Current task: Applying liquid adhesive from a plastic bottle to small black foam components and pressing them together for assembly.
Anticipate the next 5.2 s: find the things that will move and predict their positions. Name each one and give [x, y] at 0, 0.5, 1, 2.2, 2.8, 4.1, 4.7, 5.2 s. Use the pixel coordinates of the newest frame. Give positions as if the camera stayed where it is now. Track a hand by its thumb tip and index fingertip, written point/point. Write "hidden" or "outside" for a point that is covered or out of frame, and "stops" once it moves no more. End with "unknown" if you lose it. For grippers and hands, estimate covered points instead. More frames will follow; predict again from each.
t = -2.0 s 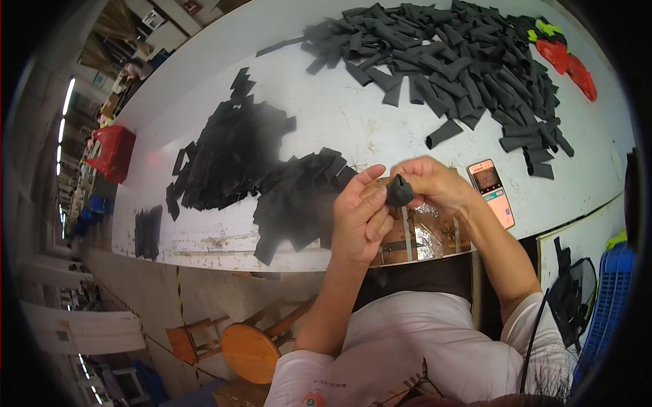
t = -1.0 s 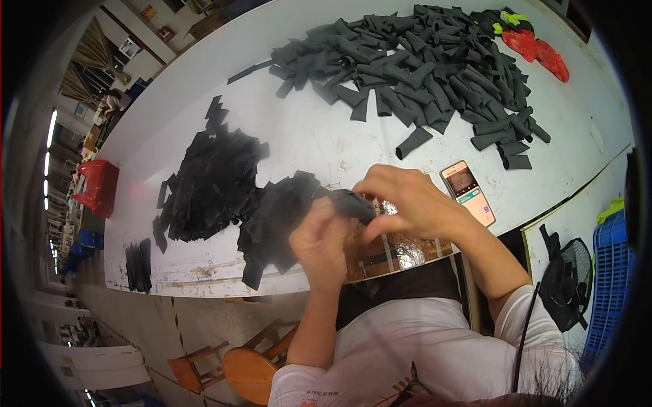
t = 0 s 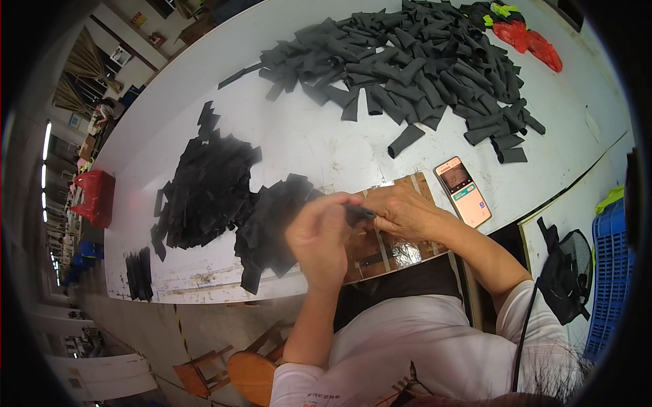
black fabric sleeve: [358, 214] [334, 214] [345, 210] hidden hidden hidden hidden hidden
black fabric sleeve: hidden hidden hidden [348, 255] [366, 260] [359, 263] [361, 263] [355, 257]
left hand: [343, 211]/[345, 195] [308, 220]/[312, 210] [311, 219]/[312, 213] [320, 270]/[294, 253] [351, 270]/[348, 266] [350, 277]/[349, 269] [342, 274]/[343, 267] [346, 271]/[342, 267]
right hand: [364, 221]/[360, 211] [359, 224]/[357, 211] [356, 222]/[368, 216] [345, 271]/[367, 268] [357, 268]/[358, 268] [376, 265]/[379, 266] [370, 282]/[374, 279] [361, 276]/[362, 270]

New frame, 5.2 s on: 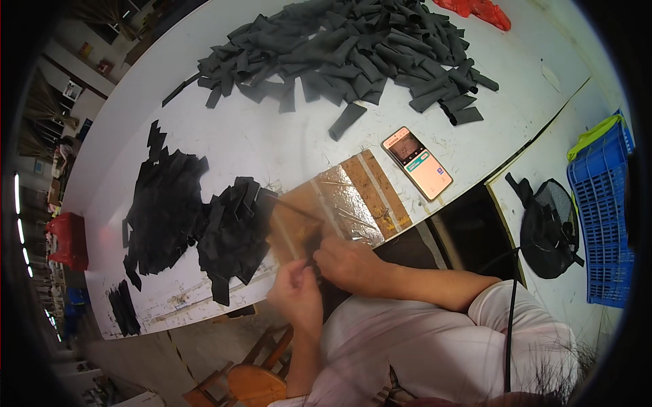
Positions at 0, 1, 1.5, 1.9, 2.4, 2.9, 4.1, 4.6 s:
black fabric sleeve: [313, 249] [322, 256] [280, 236] [273, 212] [292, 201] [271, 205] [264, 212] [258, 93]
left hand: [307, 266]/[301, 263] [323, 272]/[309, 251] [268, 238]/[247, 219] [247, 206]/[265, 171] [283, 210]/[291, 190] [248, 211]/[248, 198] [236, 222]/[234, 208] [270, 228]/[258, 218]
right hand: [323, 268]/[322, 261] [326, 250]/[327, 254] [287, 222]/[303, 231] [280, 185]/[293, 198] [299, 198]/[307, 210] [296, 209]/[295, 187] [307, 215]/[304, 204] [270, 91]/[304, 112]

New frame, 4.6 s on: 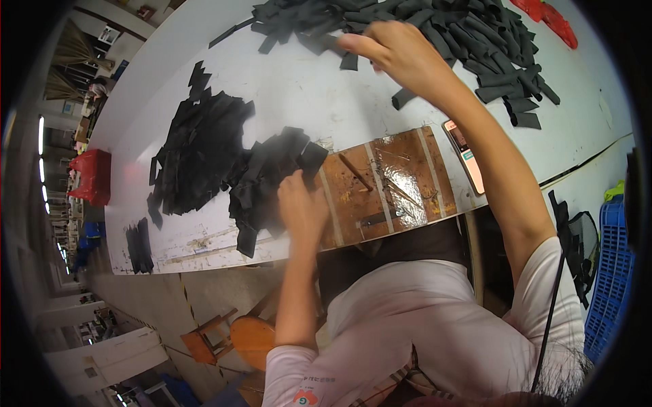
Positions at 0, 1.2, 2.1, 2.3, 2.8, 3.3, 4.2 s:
black fabric sleeve: hidden [332, 216] [332, 196] [320, 165] [369, 168] [350, 181] [363, 157]
left hand: [310, 187]/[299, 175] [321, 227]/[313, 213] [319, 185]/[313, 175] [289, 158]/[304, 129] [352, 174]/[348, 151] [335, 185]/[346, 163] [370, 173]/[370, 160]
right hand: [346, 44]/[376, 74] [339, 232]/[339, 237] [347, 177]/[357, 177] [336, 143]/[348, 159] [357, 155]/[367, 169] [352, 166]/[361, 179] [362, 183]/[364, 175]

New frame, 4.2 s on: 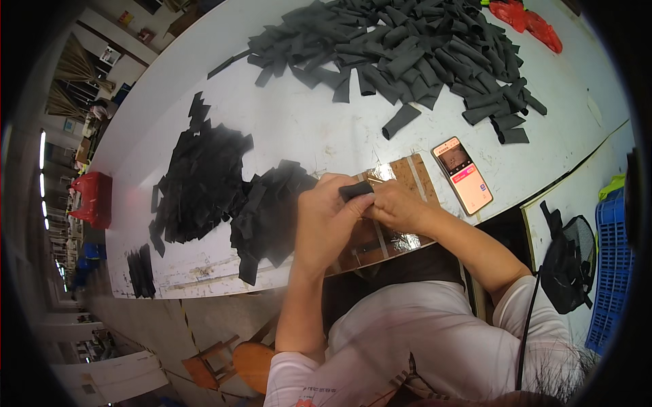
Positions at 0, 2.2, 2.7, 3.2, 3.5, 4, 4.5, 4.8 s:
black fabric sleeve: hidden [360, 247] [358, 247] [346, 247] [348, 251] [349, 254] [335, 252] [339, 248]
left hand: [362, 205]/[362, 193] [331, 264]/[332, 255] [342, 259]/[344, 255] [354, 258]/[350, 255] [342, 257]/[336, 243] [344, 265]/[335, 249] [332, 267]/[320, 248] [328, 258]/[326, 250]
right hand: [356, 214]/[358, 206] [369, 252]/[370, 247] [373, 266]/[379, 264] [364, 259]/[361, 253] [358, 252]/[360, 248] [354, 251]/[357, 256] [349, 260]/[353, 262] [350, 261]/[353, 257]

